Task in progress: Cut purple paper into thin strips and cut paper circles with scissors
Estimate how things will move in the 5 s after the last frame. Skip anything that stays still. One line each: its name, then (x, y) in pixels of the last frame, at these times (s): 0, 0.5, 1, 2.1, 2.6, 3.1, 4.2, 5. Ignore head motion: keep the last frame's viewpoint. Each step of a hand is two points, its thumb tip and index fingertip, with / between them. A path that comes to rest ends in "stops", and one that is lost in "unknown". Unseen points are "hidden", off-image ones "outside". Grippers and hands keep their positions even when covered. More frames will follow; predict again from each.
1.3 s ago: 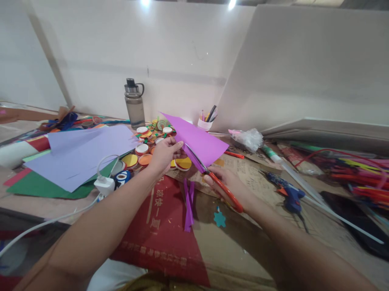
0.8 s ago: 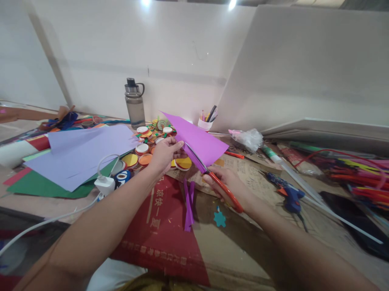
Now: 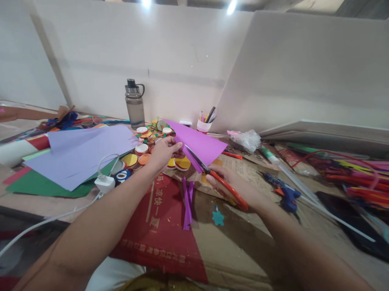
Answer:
right hand: (203, 178)/(205, 181) (207, 176)/(212, 182) (210, 179)/(217, 183) (211, 178)/(204, 179) (209, 177)/(203, 177) (207, 176)/(200, 172) (204, 180)/(199, 175) (204, 177)/(201, 177)

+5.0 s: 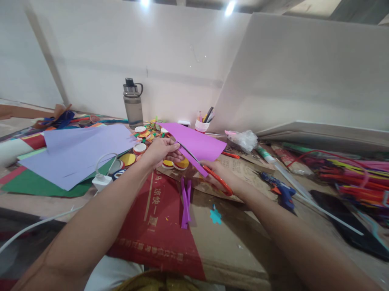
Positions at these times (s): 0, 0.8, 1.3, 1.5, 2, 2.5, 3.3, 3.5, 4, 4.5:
red and yellow handled scissors: (205, 167) (204, 165) (204, 164) (204, 163) (204, 159) (202, 161) (207, 165) (211, 172) (234, 162) (229, 169)
purple paper sheet: (197, 143) (196, 143) (192, 144) (192, 143) (181, 130) (178, 122) (186, 126) (186, 143) (197, 155) (193, 153)
purple paper strip: hidden hidden hidden hidden hidden hidden (181, 159) (172, 167) (167, 170) (166, 172)
left hand: (181, 146)/(179, 150) (182, 145)/(178, 149) (183, 146)/(179, 149) (185, 145)/(179, 148) (179, 140)/(173, 143) (177, 140)/(168, 143) (173, 139)/(167, 137) (177, 137)/(170, 139) (179, 141)/(177, 143) (180, 148)/(178, 141)
right hand: (202, 177)/(199, 177) (201, 173)/(197, 173) (201, 169)/(198, 171) (202, 168)/(202, 169) (198, 168)/(203, 167) (196, 166)/(201, 168) (201, 172)/(201, 172) (205, 182)/(202, 179) (233, 164)/(235, 165) (232, 169)/(233, 169)

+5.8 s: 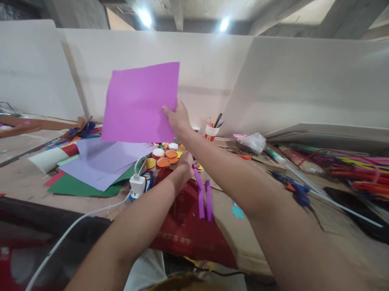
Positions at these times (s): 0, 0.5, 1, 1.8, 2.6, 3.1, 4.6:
red and yellow handled scissors: hidden (250, 173) (250, 173) (250, 173) (250, 173) (250, 173) (246, 153)
purple paper sheet: (141, 103) (112, 155) (116, 157) stops
right hand: (163, 106)/(166, 97) (130, 127)/(133, 126) (196, 160)/(194, 151) (205, 163)/(207, 171) (206, 163)/(207, 168) (206, 162)/(212, 169) (242, 157)/(240, 140)

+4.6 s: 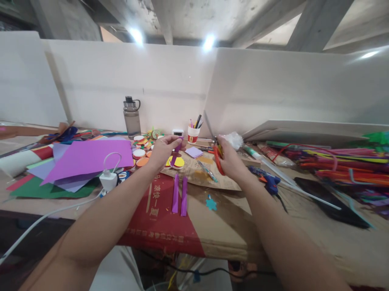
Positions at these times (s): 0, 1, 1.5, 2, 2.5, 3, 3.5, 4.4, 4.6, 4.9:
red and yellow handled scissors: (216, 149) (205, 157) (204, 157) (206, 158) (221, 153) (227, 169) (229, 169) (234, 171) stops
purple paper strip: (176, 151) (176, 154) (175, 155) (177, 155) (179, 153) (178, 149) (180, 146) (187, 147) (190, 149) (192, 161)
left hand: (184, 139)/(183, 141) (186, 144)/(186, 146) (186, 146)/(186, 149) (187, 147)/(186, 150) (186, 140)/(186, 142) (180, 132)/(179, 133) (177, 136)/(178, 136) (196, 151)/(189, 154) (195, 147)/(189, 152) (199, 158)/(195, 159)
right hand: (214, 153)/(212, 137) (203, 161)/(198, 150) (204, 162)/(198, 150) (207, 161)/(200, 151) (217, 155)/(215, 150) (227, 166)/(224, 162) (211, 162)/(209, 163) (192, 163)/(193, 168) (190, 163)/(192, 170) (197, 152)/(198, 152)

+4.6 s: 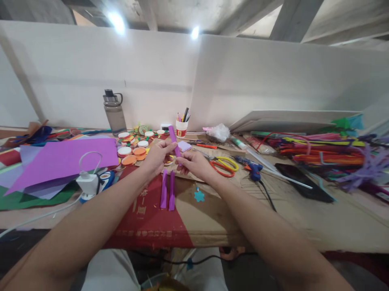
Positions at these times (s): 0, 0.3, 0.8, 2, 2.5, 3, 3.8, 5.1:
red and yellow handled scissors: (216, 162) (216, 162) (216, 162) (216, 162) (208, 157) (213, 157) (187, 154) (199, 145)
purple paper strip: (174, 143) (178, 155) (179, 150) (172, 155) (167, 143) (163, 143) (173, 150) (161, 139)
left hand: (180, 141)/(174, 146) (184, 152)/(180, 153) (176, 147)/(170, 149) (167, 136)/(167, 141) (172, 140)/(168, 143) (169, 142)/(169, 141) (181, 147)/(176, 145) (167, 141)/(162, 139)
right hand: (176, 157)/(178, 165) (182, 146)/(184, 146) (184, 151)/(187, 156) (173, 158)/(175, 164) (200, 150)/(199, 151) (215, 158)/(215, 152) (176, 159)/(180, 149) (185, 147)/(191, 138)

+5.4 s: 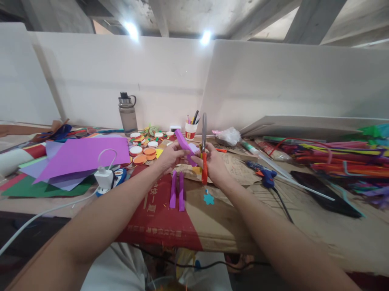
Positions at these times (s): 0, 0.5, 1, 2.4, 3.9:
red and yellow handled scissors: (204, 154) (202, 154) (208, 150) (198, 160) (194, 160)
purple paper strip: (185, 148) (184, 151) (188, 146) (169, 131) (170, 133)
left hand: (193, 151)/(189, 148) (182, 139)/(176, 137) (190, 146)/(186, 145) (173, 130)/(167, 131) (174, 133)/(169, 132)
right hand: (190, 155)/(196, 146) (187, 160)/(193, 148) (193, 153)/(197, 144) (187, 163)/(196, 166) (186, 164)/(195, 168)

